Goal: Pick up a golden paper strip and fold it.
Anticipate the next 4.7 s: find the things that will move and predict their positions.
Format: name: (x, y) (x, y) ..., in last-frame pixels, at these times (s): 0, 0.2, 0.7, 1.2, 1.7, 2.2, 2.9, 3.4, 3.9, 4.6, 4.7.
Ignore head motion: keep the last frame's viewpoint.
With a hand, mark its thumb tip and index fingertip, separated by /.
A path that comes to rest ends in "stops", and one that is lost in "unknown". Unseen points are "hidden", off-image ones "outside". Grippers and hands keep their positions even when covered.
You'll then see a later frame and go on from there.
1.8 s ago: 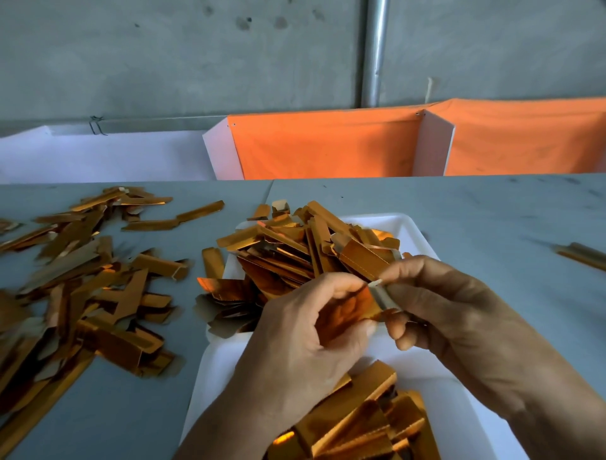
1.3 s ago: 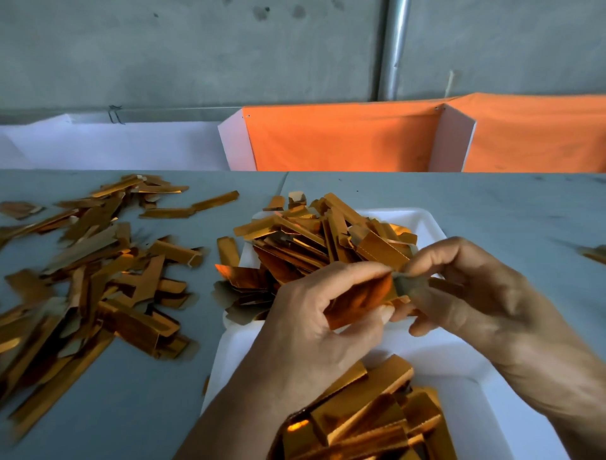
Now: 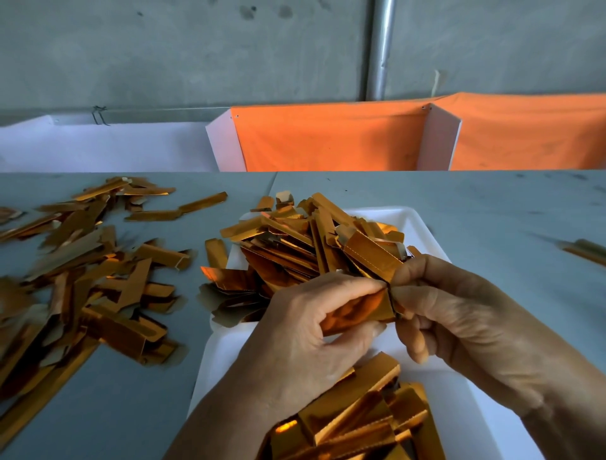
golden paper strip: (358, 311) (363, 311) (380, 306) (383, 309) (378, 305) (374, 309) (372, 310) (365, 329) (345, 401) stops
golden paper strip: hidden hidden hidden hidden hidden hidden hidden hidden hidden (288, 246) (315, 233)
left hand: (384, 327)/(394, 278) (385, 322)/(395, 272) (394, 312)/(401, 261) (397, 315)/(406, 262) (389, 313)/(393, 272) (390, 314)/(395, 282) (394, 317)/(398, 299) (402, 349)/(387, 315) (285, 242)/(283, 269) (254, 243)/(259, 225) (268, 241)/(267, 221)
right hand: (387, 306)/(397, 305) (396, 304)/(387, 301) (401, 293)/(408, 298) (415, 305)/(391, 294) (403, 308)/(389, 291) (408, 292)/(400, 291) (414, 294)/(399, 290) (384, 314)/(385, 317) (371, 278)/(365, 285) (315, 245)/(307, 248) (339, 238)/(331, 245)

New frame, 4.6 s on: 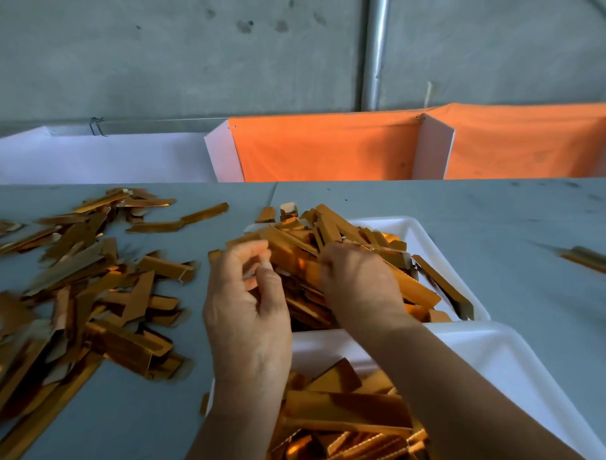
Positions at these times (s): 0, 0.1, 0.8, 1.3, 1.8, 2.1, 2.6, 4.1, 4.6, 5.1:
golden paper strip: (295, 258) (324, 245) (362, 289) (374, 302) (387, 295) (387, 295) (405, 324) (392, 305) (392, 317) (374, 301)
left hand: (267, 257)/(272, 240) (280, 255)/(278, 235) (356, 296)/(358, 277) (365, 294)/(378, 291) (427, 324)/(402, 246) (412, 316)/(404, 248) (423, 345)/(424, 283) (408, 325)/(408, 264) (410, 339)/(416, 274) (398, 326)/(398, 267)
right hand: (322, 257)/(315, 260) (347, 250)/(340, 258) (412, 267)/(385, 254) (418, 254)/(401, 273) (430, 275)/(426, 284) (441, 282)/(413, 284) (432, 334)/(385, 321) (434, 264)/(422, 288) (454, 303)/(423, 298) (436, 282)/(421, 285)

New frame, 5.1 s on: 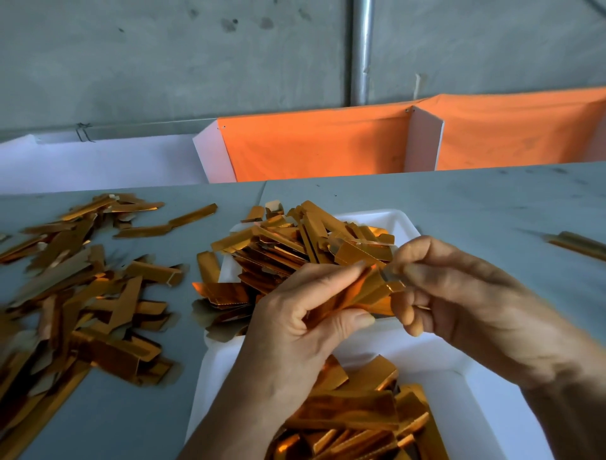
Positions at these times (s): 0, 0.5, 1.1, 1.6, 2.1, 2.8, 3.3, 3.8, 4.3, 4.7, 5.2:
golden paper strip: (350, 295) (356, 304) (355, 305) (358, 307) (363, 307) (377, 307) (372, 308) (373, 307) (357, 300) (347, 295) (329, 269)
left hand: (374, 319)/(374, 259) (378, 322)/(379, 265) (375, 323)/(378, 264) (377, 328)/(382, 267) (374, 325)/(379, 267) (369, 328)/(384, 270) (384, 327)/(388, 266) (391, 331)/(391, 267) (378, 321)/(380, 258) (371, 315)/(369, 237) (347, 275)/(292, 205)
right hand: (410, 273)/(397, 276) (395, 303)/(404, 298) (419, 306)/(391, 285) (417, 312)/(391, 290) (399, 302)/(385, 295) (399, 298)/(387, 295) (416, 295)/(397, 287) (411, 295)/(396, 283) (395, 280)/(393, 283) (403, 258)/(335, 288) (327, 340)/(338, 296)

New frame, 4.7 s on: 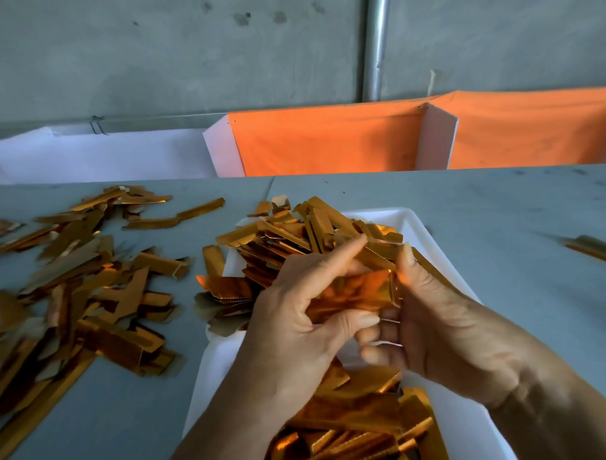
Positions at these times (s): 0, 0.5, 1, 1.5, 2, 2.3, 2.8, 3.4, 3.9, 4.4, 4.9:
golden paper strip: (350, 294) (333, 267) (352, 285) (376, 297) (380, 291) (392, 291) (398, 302) (384, 297) (388, 303) (390, 310) (390, 309)
left hand: (375, 315)/(375, 235) (351, 274)/(297, 200) (344, 282)/(366, 255) (402, 315)/(409, 261) (396, 311)/(404, 255) (396, 310)/(409, 248) (411, 317)/(418, 253) (393, 315)/(405, 250) (398, 323)/(413, 257) (401, 326)/(418, 261) (403, 327)/(409, 260)
right hand: (410, 257)/(338, 286) (328, 340)/(341, 295) (394, 262)/(373, 274) (389, 281)/(385, 284) (428, 282)/(394, 268) (424, 269)/(414, 281) (405, 290)/(404, 296) (403, 301)/(412, 297) (430, 287)/(395, 281) (419, 307)/(404, 294) (414, 309)/(403, 296)

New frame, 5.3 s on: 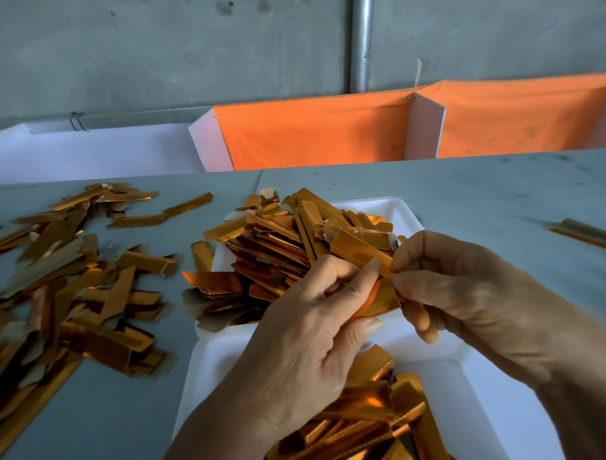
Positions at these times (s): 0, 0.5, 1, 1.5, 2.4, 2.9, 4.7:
golden paper strip: (379, 298) (375, 298) (379, 301) (382, 303) (392, 287) (376, 283) (386, 281)
left hand: (391, 316)/(397, 252) (393, 319)/(397, 250) (397, 317)/(401, 252) (397, 317)/(412, 264) (406, 302)/(414, 236) (393, 300)/(397, 217) (398, 292)/(397, 233)
right hand: (380, 289)/(389, 286) (394, 300)/(392, 283) (394, 293)/(401, 290) (396, 292)/(382, 268) (416, 277)/(373, 256) (404, 267)/(364, 247) (409, 279)/(385, 265)

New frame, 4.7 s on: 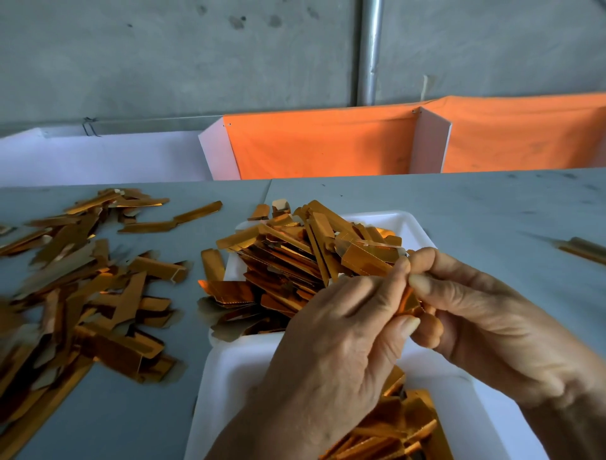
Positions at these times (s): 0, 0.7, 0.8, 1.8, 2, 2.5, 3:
golden paper strip: (409, 300) (397, 352) (395, 359) (376, 425) stops
left hand: (416, 310)/(414, 251) (439, 381)/(427, 291) (438, 392)/(424, 297) (370, 301)/(373, 294) (363, 301)/(371, 280) (323, 292)/(318, 261) (278, 290)/(273, 257)
right hand: (429, 298)/(402, 282) (396, 339)/(395, 342) (395, 345)/(397, 349) (364, 284)/(360, 292) (362, 292)/(359, 300) stops

